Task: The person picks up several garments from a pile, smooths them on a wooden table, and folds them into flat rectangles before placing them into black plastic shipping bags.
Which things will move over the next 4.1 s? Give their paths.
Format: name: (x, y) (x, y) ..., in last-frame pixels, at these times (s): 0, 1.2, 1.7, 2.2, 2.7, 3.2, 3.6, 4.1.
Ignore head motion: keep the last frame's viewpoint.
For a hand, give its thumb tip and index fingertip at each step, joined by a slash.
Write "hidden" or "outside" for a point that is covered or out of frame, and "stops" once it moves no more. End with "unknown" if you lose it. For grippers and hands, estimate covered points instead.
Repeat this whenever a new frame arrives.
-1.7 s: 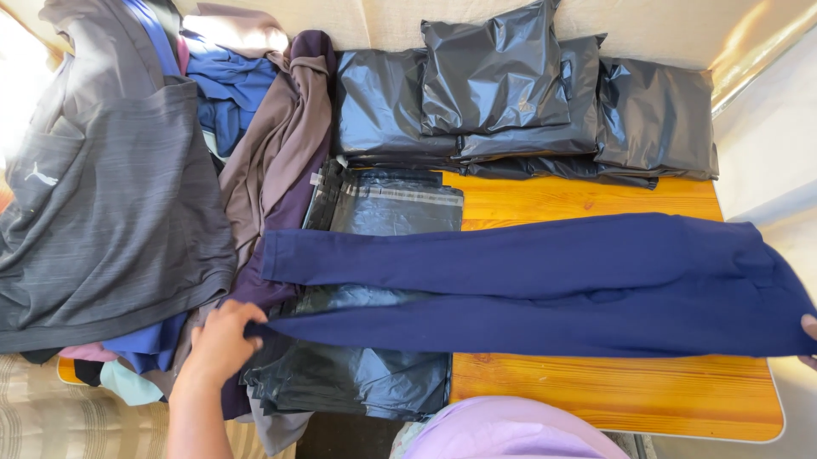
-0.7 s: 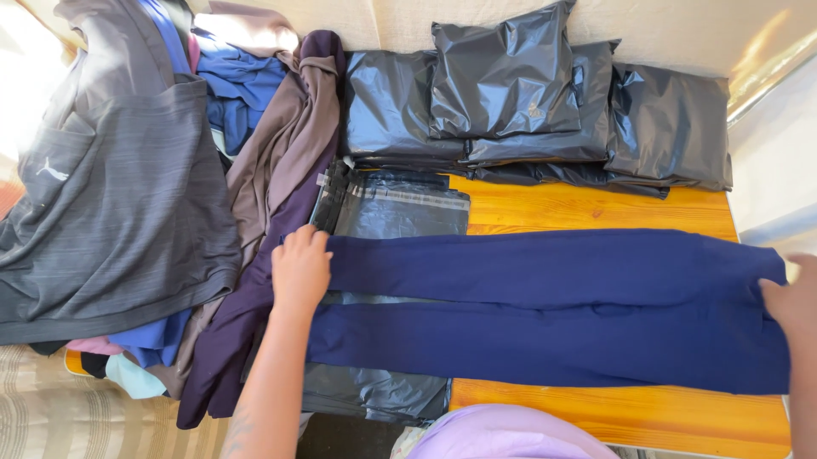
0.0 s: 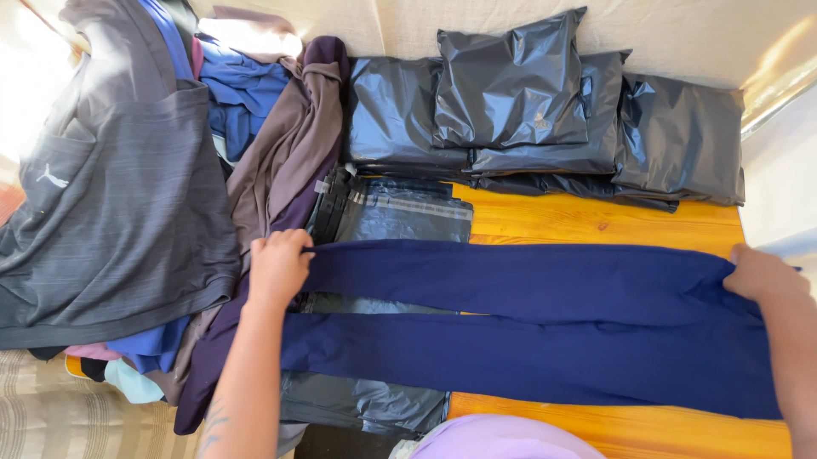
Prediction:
navy blue leggings: (543, 325) (543, 356) (540, 356) (483, 328) (457, 322) (470, 303) (539, 319) (540, 316)
left hand: (307, 256)/(308, 249) (288, 347)/(257, 334) (297, 344)/(277, 335) (208, 284)/(194, 281) (182, 256)/(175, 255) (227, 241)/(211, 234) (477, 291)/(465, 258) (379, 275)/(352, 257)
right hand: (737, 282)/(735, 265) (815, 363)/outside (759, 334)/(772, 352) (754, 342)/(798, 343) (546, 293)/(545, 284) (574, 275)/(574, 272) (652, 300)/(661, 294) (679, 338)/(706, 362)

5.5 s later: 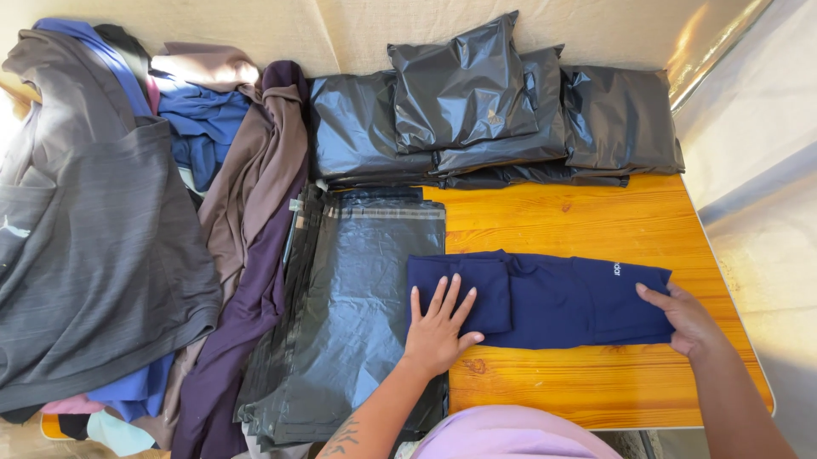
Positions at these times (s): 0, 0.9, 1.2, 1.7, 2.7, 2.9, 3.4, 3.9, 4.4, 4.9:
navy blue leggings: (539, 301) (469, 301) (496, 300) (560, 283) (559, 288) (559, 288) (558, 292) (596, 190) (536, 316) (548, 324)
black plastic shipping bag: (370, 312) (370, 312) (370, 312) (370, 312) (404, 298) (407, 288) (392, 330) (407, 332) (389, 354) (399, 348)
left hand: (482, 336)/(474, 294) (422, 292)/(403, 285) (461, 311)/(443, 305) (437, 275)/(428, 269) (391, 220)/(389, 222) (464, 267)/(465, 275) (454, 332)/(453, 326) (495, 356)/(471, 304) (471, 346)/(460, 314) (474, 341)/(460, 287)
right hand: (636, 286)/(632, 284) (507, 302)/(524, 271) (522, 290)/(539, 261) (533, 297)/(538, 267) (527, 308)/(532, 276) (542, 299)/(559, 269) (561, 293)/(589, 282) (600, 201)/(615, 168) (533, 305)/(520, 280) (544, 316)/(522, 290)

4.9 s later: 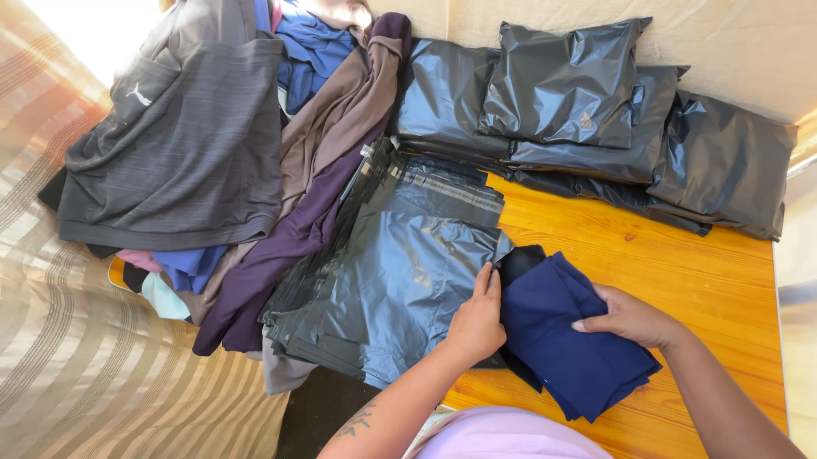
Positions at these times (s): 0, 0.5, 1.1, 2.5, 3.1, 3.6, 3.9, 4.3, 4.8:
navy blue leggings: (572, 334) (571, 346) (530, 325) (549, 282) (538, 285) (545, 277) (514, 296) hidden hidden
black plastic shipping bag: (428, 293) (445, 265) (463, 237) (456, 246) (458, 241) (455, 232) (468, 240) (469, 249) (461, 266)
left hand: (494, 323)/(496, 270) (510, 320)/(522, 259) (470, 335)/(454, 332) (496, 360)/(487, 372) (511, 290)/(521, 258) (518, 302)/(512, 290) (471, 336)/(448, 349) (506, 357)/(500, 366) (543, 224)/(541, 220)
right hand: (571, 324)/(556, 294) (547, 317)/(528, 289) (543, 301)/(538, 298) (546, 272)/(531, 264) (521, 282)/(513, 280) (514, 278)/(507, 269) (508, 274)/(502, 264) (524, 272)/(518, 264) (646, 289)/(640, 277)

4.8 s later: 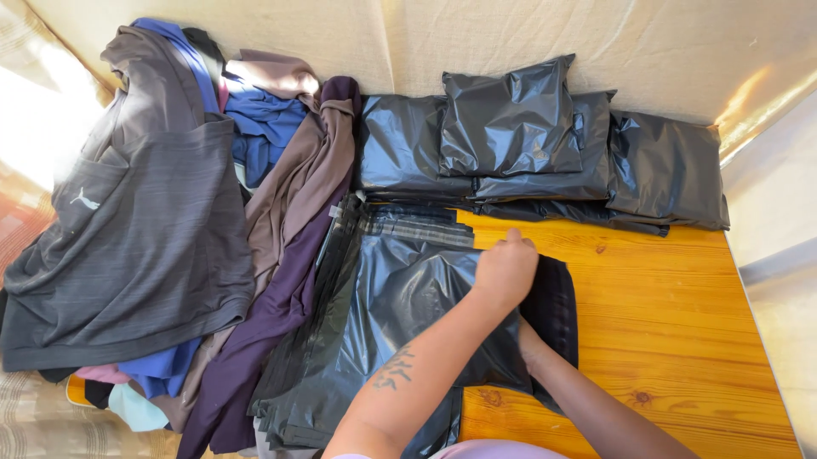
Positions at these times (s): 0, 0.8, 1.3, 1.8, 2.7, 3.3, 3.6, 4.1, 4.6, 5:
black plastic shipping bag: (453, 312) (506, 300) (523, 320) (585, 294) (489, 330) (487, 321) (488, 318) (492, 329) stops
left hand: (524, 257)/(522, 253) (519, 390)/(514, 400) (509, 264)/(518, 242) (467, 231)/(474, 231) (421, 298)/(419, 300) (416, 261)/(410, 262) (413, 255)/(407, 252) (404, 238)/(416, 253) (426, 273)/(415, 250) (421, 271)/(404, 258)

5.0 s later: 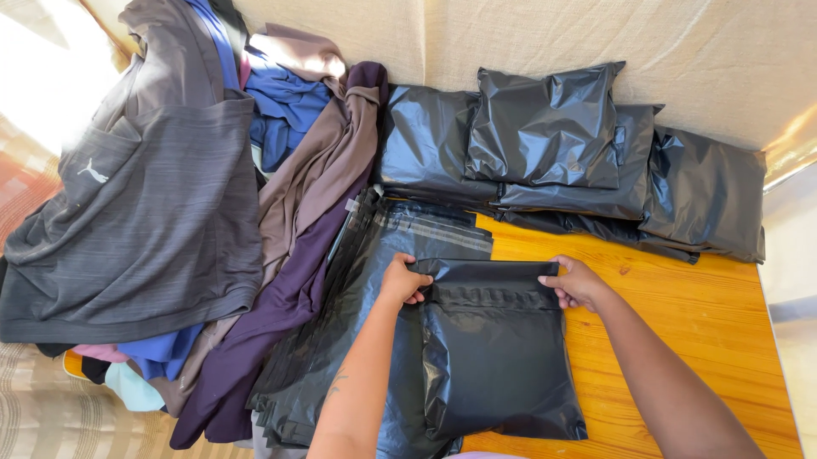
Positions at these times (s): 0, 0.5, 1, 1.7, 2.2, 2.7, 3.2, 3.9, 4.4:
black plastic shipping bag: (498, 351) (496, 352) (500, 365) (497, 368) (498, 347) (443, 253) (457, 102) (448, 123) (448, 125)
left hand: (429, 281)/(413, 265) (430, 296)/(423, 290) (423, 351)/(424, 350) (440, 371)/(448, 367) (444, 326)/(446, 337) (420, 257)/(407, 226) (392, 94)/(361, 64) (499, 104)/(478, 84) (404, 139)/(384, 101)
right hand: (544, 282)/(547, 269) (554, 291)/(560, 286) (577, 353)/(573, 346) (579, 378)/(555, 373) (554, 345)/(550, 343) (570, 225)/(584, 211) (599, 137)/(640, 125) (526, 121)/(535, 102) (543, 135)/(549, 111)

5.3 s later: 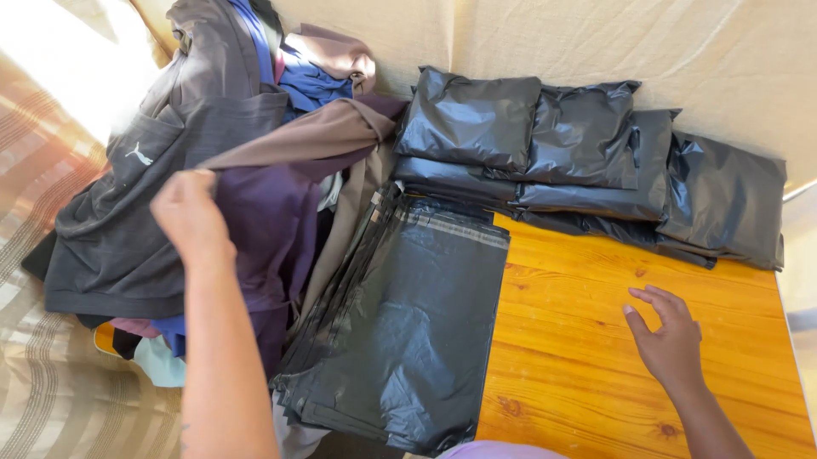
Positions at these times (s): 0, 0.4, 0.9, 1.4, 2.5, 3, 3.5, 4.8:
mauve-brown leggings: (306, 138) (187, 153) (602, 250) (523, 295) (599, 326) (518, 275) (580, 301) (572, 325)
dark purple leggings: (268, 223) (324, 298) (365, 260) (338, 270) (199, 208) stops
left hand: (207, 177)/(202, 191) outside (635, 176)/(675, 149) (338, 266)/(345, 259) (476, 279)/(480, 265) (124, 186)/(126, 186) (396, 257)/(388, 224) (301, 326)/(289, 319)
right hand: (627, 308)/(627, 293) (584, 314)/(584, 293) (547, 328)/(545, 291) (634, 440)/(619, 422) unknown

